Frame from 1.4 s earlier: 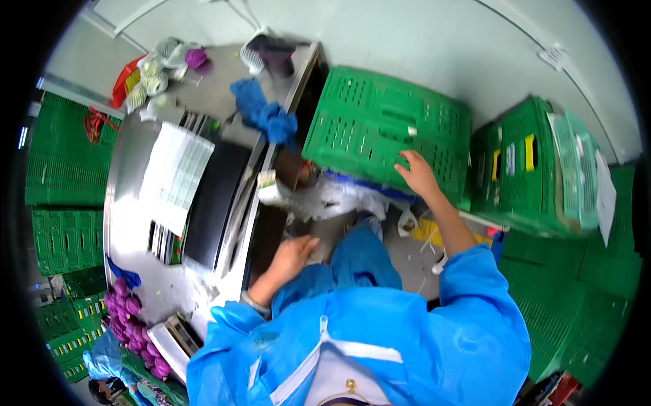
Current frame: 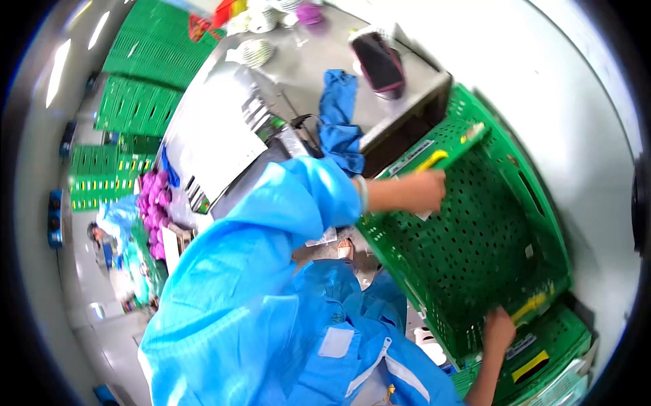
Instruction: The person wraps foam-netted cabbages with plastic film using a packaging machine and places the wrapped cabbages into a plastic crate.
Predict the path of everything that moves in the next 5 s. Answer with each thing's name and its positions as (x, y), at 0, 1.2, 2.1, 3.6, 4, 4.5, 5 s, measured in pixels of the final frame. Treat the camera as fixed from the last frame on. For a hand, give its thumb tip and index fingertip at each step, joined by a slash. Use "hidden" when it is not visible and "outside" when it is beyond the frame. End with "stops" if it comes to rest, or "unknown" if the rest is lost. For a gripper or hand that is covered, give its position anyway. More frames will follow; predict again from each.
green plastic crate: (466, 228) (323, 115) stops
white sheet of labels: (219, 142) (246, 105) (317, 55) stops
foam-netted cabbage: hidden hidden outside (221, 99) stops
foam-netted cabbage: hidden (258, 22) (258, 22) (224, 83) (226, 82) (224, 82) (220, 84)
foam-netted cabbage: hidden (237, 24) (237, 24) (237, 24) (239, 26) (233, 33) (235, 59)
foam-netted cabbage: hidden hidden (224, 7) (245, 16) (252, 47) stops
left hand: (426, 206)/(422, 201) (207, 244)/(212, 234) (205, 52)/(207, 49) (210, 84)/(219, 92) (216, 84)/(221, 94) stops
right hand: (491, 314)/(494, 318) (269, 71)/(278, 69) outside (252, 13)/(258, 2) (240, 18)/(244, 16) (227, 28)/(243, 20) (233, 27)/(238, 30)

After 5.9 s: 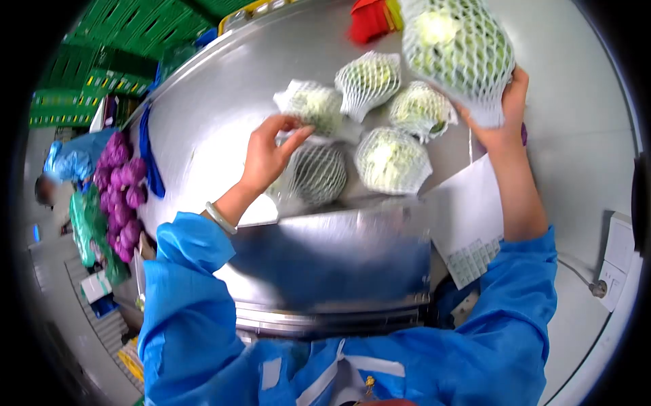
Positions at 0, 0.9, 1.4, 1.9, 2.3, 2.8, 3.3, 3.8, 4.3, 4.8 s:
foam-netted cabbage: (458, 49) (312, 264) (312, 264) (299, 254) (298, 294) (319, 355) (328, 342) (320, 405) outside (455, 391)
left hand: (308, 133)/(299, 125) (223, 319)/(214, 285) (249, 338)/(245, 336) (248, 255)/(255, 248) (285, 343)/(268, 290) (281, 363)/(306, 359) (280, 344)/(280, 343) outside outside outside/(465, 389)
right hand: (503, 60)/(467, 42) (329, 355)/(357, 325) (377, 351)/(384, 352) (331, 254)/(338, 244) (307, 332)/(322, 295) (336, 385)/(346, 387) (367, 350)/(375, 355) (308, 400)/(305, 391) outside outside/(477, 398)

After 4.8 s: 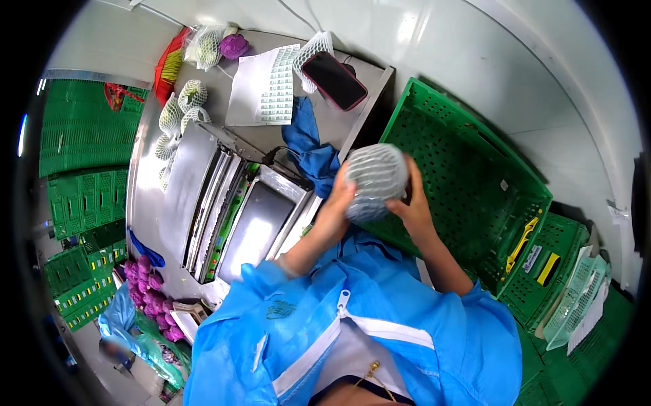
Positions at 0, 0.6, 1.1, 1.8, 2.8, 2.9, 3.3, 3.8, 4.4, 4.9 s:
foam-netted cabbage: (374, 181) (416, 141) hidden hidden hidden hidden hidden hidden hidden (409, 132)
foam-netted cabbage: (166, 176) (166, 176) (167, 178) (158, 221) (174, 200) (177, 200) (164, 227) (232, 251) (255, 242) (269, 310)
left hand: (353, 183)/(355, 161) (171, 175)/(164, 165) (171, 179)/(158, 170) (170, 236)/(144, 216) (157, 215)/(161, 215) (165, 209)/(168, 205) (160, 237)/(163, 220) (219, 271)/(234, 271) (250, 246)/(245, 245) (278, 253)/(284, 254)
right hand: (390, 192)/(406, 157) (414, 125)/(432, 116) (301, 178)/(295, 166) (179, 216)/(160, 192) (167, 170)/(172, 164) (175, 176)/(180, 169) (162, 210)/(176, 205) (238, 230)/(251, 238) (240, 220)/(248, 222) (249, 296)/(249, 290)

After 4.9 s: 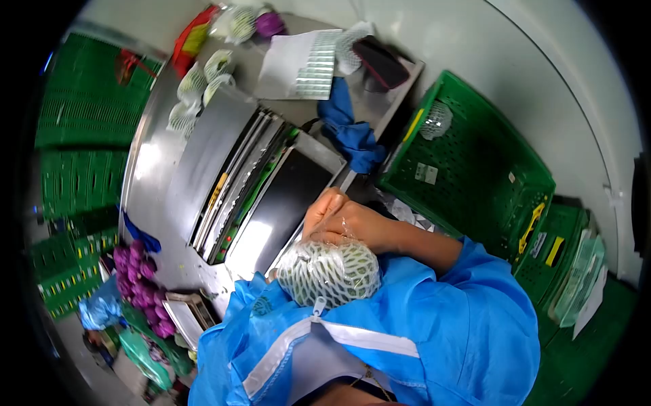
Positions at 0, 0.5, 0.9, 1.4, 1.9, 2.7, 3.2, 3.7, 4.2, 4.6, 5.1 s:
foam-netted cabbage: (328, 272) (416, 190) (435, 148) (427, 154) stops
foam-netted cabbage: hidden hidden hidden (193, 130) (156, 137) (180, 183) (180, 183) (176, 179) (201, 221) (259, 228) (274, 217)
left hand: (344, 202)/(346, 207) (379, 158)/(408, 168) (408, 148)/(402, 116) (191, 136)/(179, 125) (162, 150)/(145, 129) (185, 248)/(183, 250) (170, 261)/(173, 266) (180, 188)/(172, 179) (192, 227)/(213, 219) (253, 259)/(265, 260) (272, 230)/(269, 231)
right hand: (320, 245)/(314, 241) (444, 215)/(435, 172) (436, 161)/(454, 143) (427, 149)/(444, 131) (255, 148)/(242, 136) (233, 139)/(233, 123) (217, 153)/(223, 156) (192, 157)/(197, 141) (226, 214)/(237, 191) (277, 200)/(292, 208) (283, 188)/(289, 189)

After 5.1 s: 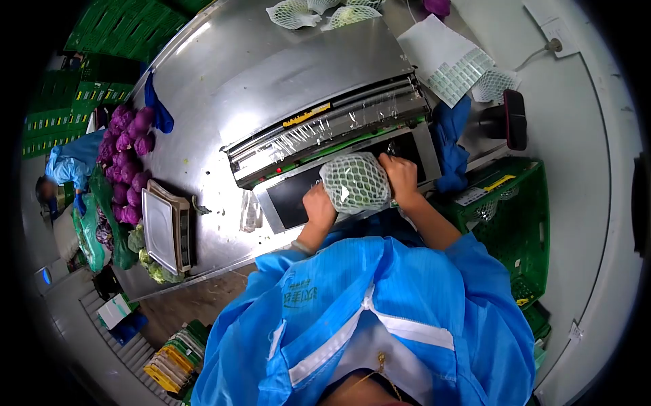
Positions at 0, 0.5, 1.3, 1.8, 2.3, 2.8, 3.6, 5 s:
foam-netted cabbage: (356, 183) (418, 297) (526, 250) (483, 225) (471, 230) hidden hidden hidden
foam-netted cabbage: (291, 13) (291, 13) (291, 13) (291, 13) (291, 13) (291, 13) (304, 80) (302, 87)
left hand: (335, 190)/(331, 189) (427, 219)/(417, 218) (520, 214)/(516, 227) (494, 206)/(494, 212) (501, 229)/(524, 228) (286, 8)/(258, 2) (300, 95)/(277, 80) (288, 107)/(269, 73)
right hand: (381, 160)/(385, 165) (422, 272)/(417, 263) (517, 276)/(527, 252) (474, 237)/(487, 216) (469, 228)/(482, 209) (445, 192)/(448, 183) (316, 93)/(311, 52) (312, 75)/(321, 64)

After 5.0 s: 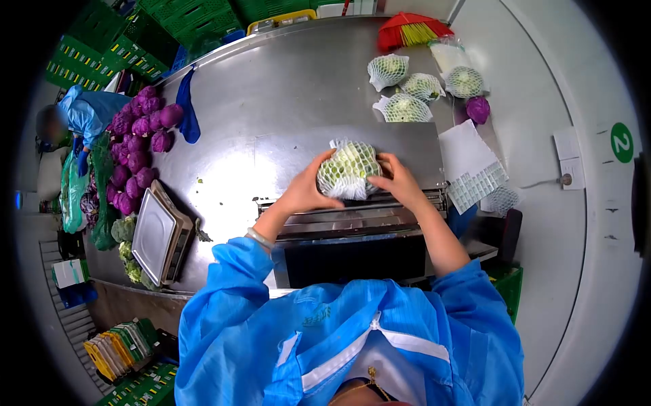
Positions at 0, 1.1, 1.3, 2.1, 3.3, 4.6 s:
foam-netted cabbage: (349, 170) (360, 273) (361, 273) (406, 355) (487, 302) hidden
left hand: (343, 197)/(333, 153) (328, 262)/(327, 261) (353, 270)/(356, 263) (451, 336)/(447, 336) (377, 67)/(362, 48) (288, 215)/(278, 218)
right hand: (372, 173)/(377, 160) (399, 261)/(403, 268) (386, 264)/(386, 259) (445, 391)/(458, 364) (494, 310)/(504, 313) (424, 211)/(437, 203)

